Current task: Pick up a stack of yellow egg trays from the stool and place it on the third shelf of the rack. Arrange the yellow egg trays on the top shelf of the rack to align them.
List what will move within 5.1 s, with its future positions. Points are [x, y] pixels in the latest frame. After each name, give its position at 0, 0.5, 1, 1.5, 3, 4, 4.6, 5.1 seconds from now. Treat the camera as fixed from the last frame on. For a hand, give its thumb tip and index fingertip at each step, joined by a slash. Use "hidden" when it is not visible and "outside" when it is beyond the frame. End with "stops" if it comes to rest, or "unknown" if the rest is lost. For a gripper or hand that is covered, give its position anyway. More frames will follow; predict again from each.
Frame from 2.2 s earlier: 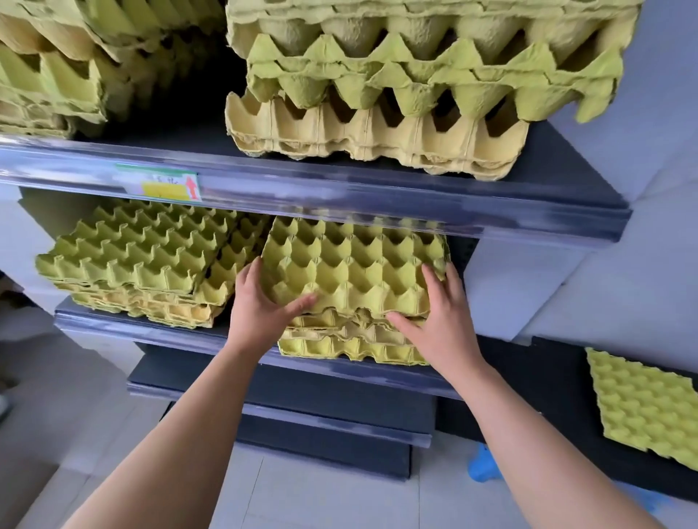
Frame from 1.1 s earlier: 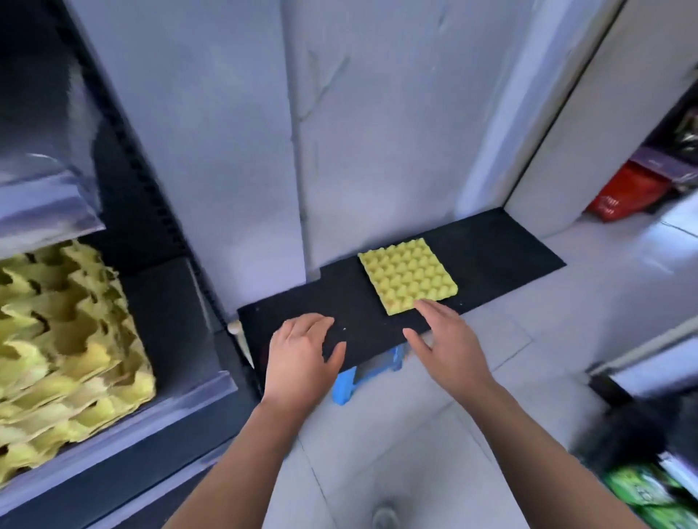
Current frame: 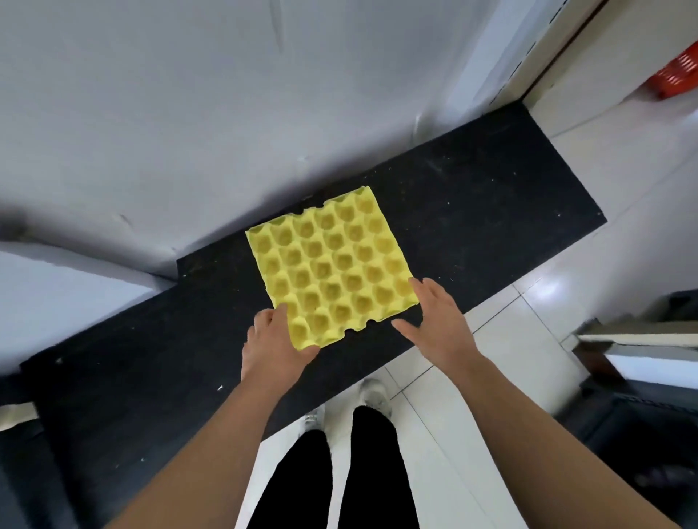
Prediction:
yellow egg tray stack: [332, 267] [328, 264] [300, 275] [125, 406] hidden hidden hidden hidden
left hand: [317, 345]/[284, 304] [326, 336]/[273, 304] [285, 368]/[212, 319] outside unknown
right hand: [395, 318]/[411, 275] [376, 311]/[394, 261] [357, 341]/[388, 278] outside/[310, 439] unknown

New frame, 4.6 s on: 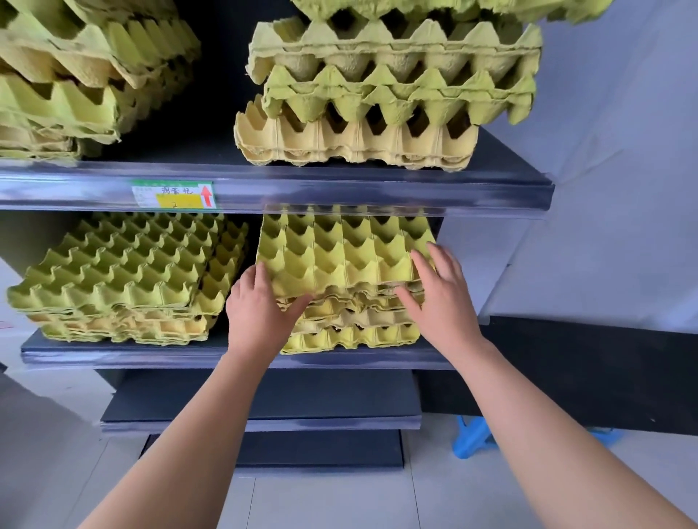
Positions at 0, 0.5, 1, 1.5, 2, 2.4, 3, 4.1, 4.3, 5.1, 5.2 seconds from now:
yellow egg tray stack: [345, 253] [343, 268] stops
pale yellow egg tray stack: [82, 55] [82, 55] [82, 55] outside outside outside outside outside outside outside outside
left hand: [311, 295]/[259, 263] [212, 256]/[183, 225] outside outside outside outside outside outside outside outside outside
right hand: [397, 284]/[414, 254] [288, 251]/[292, 216] outside outside outside outside outside outside outside outside outside

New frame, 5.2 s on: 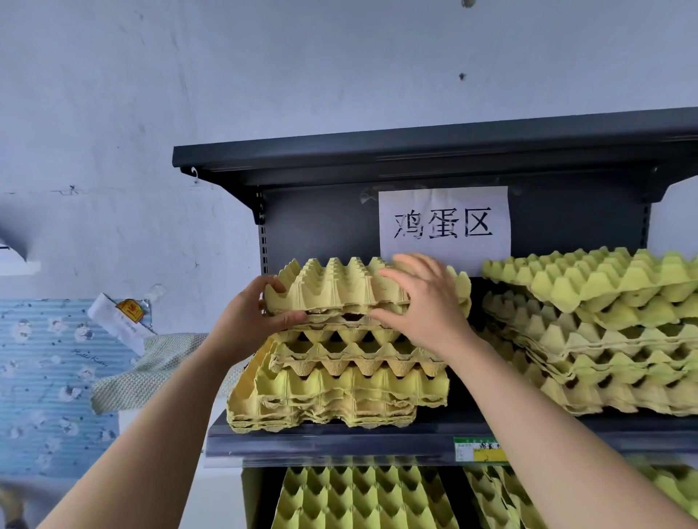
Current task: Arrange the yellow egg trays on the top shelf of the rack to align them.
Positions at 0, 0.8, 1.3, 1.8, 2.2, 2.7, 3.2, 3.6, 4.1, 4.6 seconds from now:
pale yellow egg tray stack: [360, 290] [343, 294] [341, 294] [349, 297] [351, 287] [355, 288] [360, 289] [363, 293] [380, 287] [410, 273]
left hand: [306, 320]/[286, 296] [287, 310]/[270, 282] [290, 304]/[272, 277] [304, 312]/[283, 291] [309, 305]/[282, 272] [292, 309]/[274, 275] [302, 297]/[276, 260] [404, 318]/[377, 266] [397, 303]/[371, 278] [409, 293]/[384, 251]
right hand: [368, 306]/[380, 265] [382, 315]/[401, 281] [387, 307]/[407, 275] [392, 318]/[411, 288] [396, 312]/[414, 281] [414, 310]/[428, 264] [404, 305]/[427, 281] [439, 303]/[444, 264] [450, 309]/[441, 271] [423, 278]/[419, 252]

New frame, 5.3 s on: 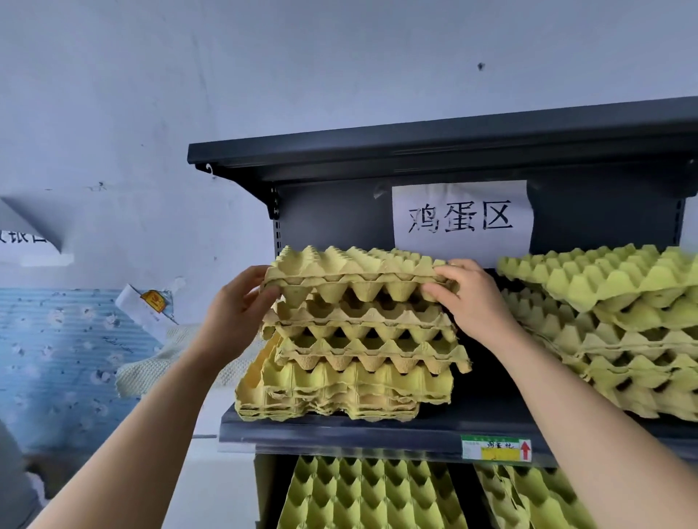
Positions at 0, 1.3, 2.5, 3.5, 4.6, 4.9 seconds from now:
pale yellow egg tray stack: [358, 279] [351, 304] [370, 319] [340, 317] [350, 320] [362, 317]
left hand: [277, 288]/[283, 279] [289, 310]/[284, 310] [322, 349]/[294, 324] [293, 355]/[264, 322] [401, 335]/[338, 298] [422, 327]/[353, 304]
right hand: [424, 287]/[431, 275] [412, 318]/[430, 280] [430, 333]/[443, 299] [407, 333]/[419, 296] [428, 327]/[428, 288] [424, 321]/[419, 297]

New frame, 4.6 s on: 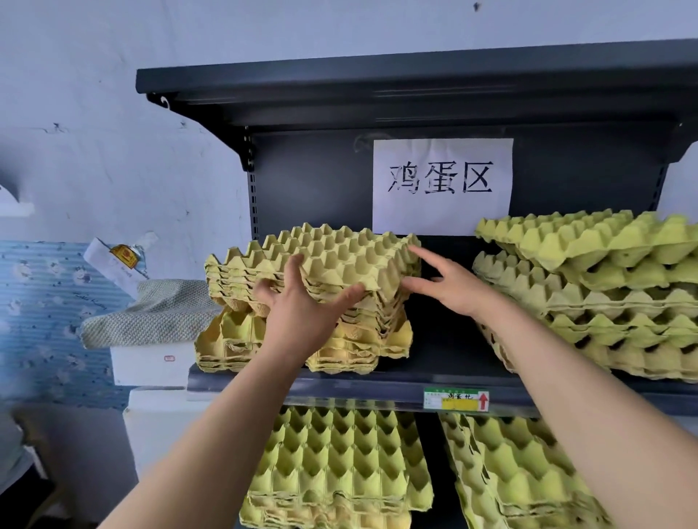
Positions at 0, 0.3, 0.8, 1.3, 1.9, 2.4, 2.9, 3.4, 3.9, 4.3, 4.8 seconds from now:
pale yellow egg tray stack: [318, 273] [334, 269] [317, 257] [312, 274] [313, 292] [315, 285] [317, 288] [314, 286] [310, 279] [278, 267] [283, 296]
left hand: [367, 287]/[307, 250] [388, 278]/[322, 257] [285, 254]/[254, 242] [243, 253]/[252, 246] [240, 257]/[253, 276] [247, 252]/[242, 263] [239, 264]/[260, 277] [245, 272]/[251, 278] [236, 272]/[244, 274] [194, 256]/[203, 267] [203, 283]/[210, 291]
right hand: [399, 283]/[402, 245] [394, 276]/[392, 253] [383, 285]/[405, 224] [362, 306]/[406, 259] [365, 311]/[410, 255] [366, 293]/[403, 260] [369, 301]/[410, 263] [366, 297]/[405, 268] [363, 285]/[402, 254] [337, 282]/[375, 247] [334, 304]/[374, 271]

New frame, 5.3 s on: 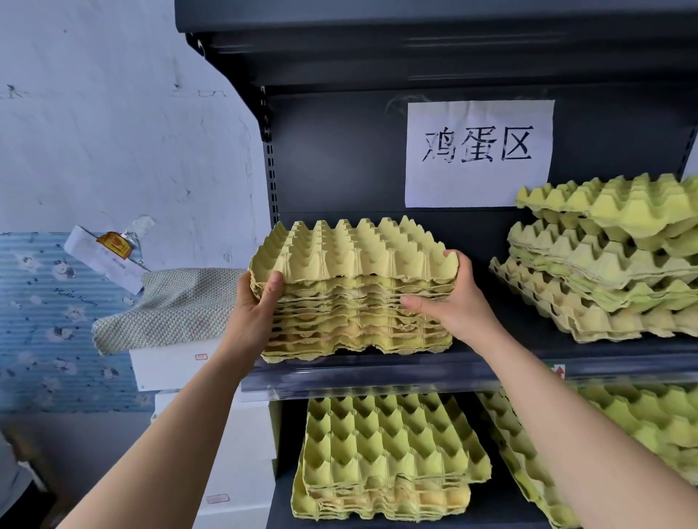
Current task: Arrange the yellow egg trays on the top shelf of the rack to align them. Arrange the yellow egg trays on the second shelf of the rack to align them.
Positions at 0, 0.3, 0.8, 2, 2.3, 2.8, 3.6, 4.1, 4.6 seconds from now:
pale yellow egg tray stack: [353, 284] [352, 290] [355, 311] [378, 291] [374, 294] [328, 286] stops
yellow-green egg tray: [616, 202] [616, 202] [616, 202] [616, 202] [616, 202] [636, 202] [630, 208] [638, 196] [635, 202]
left hand: [281, 268]/[270, 268] [299, 220]/[288, 217] [334, 229]/[327, 228] [359, 309]/[337, 252] [388, 265]/[362, 223] [686, 224]/[633, 180] outside/[688, 206] outside/[667, 178] outside
right hand: [402, 293]/[442, 250] [397, 228]/[414, 207] [374, 234]/[379, 225] [407, 305]/[398, 245] [436, 285]/[433, 236] outside outside outside outside

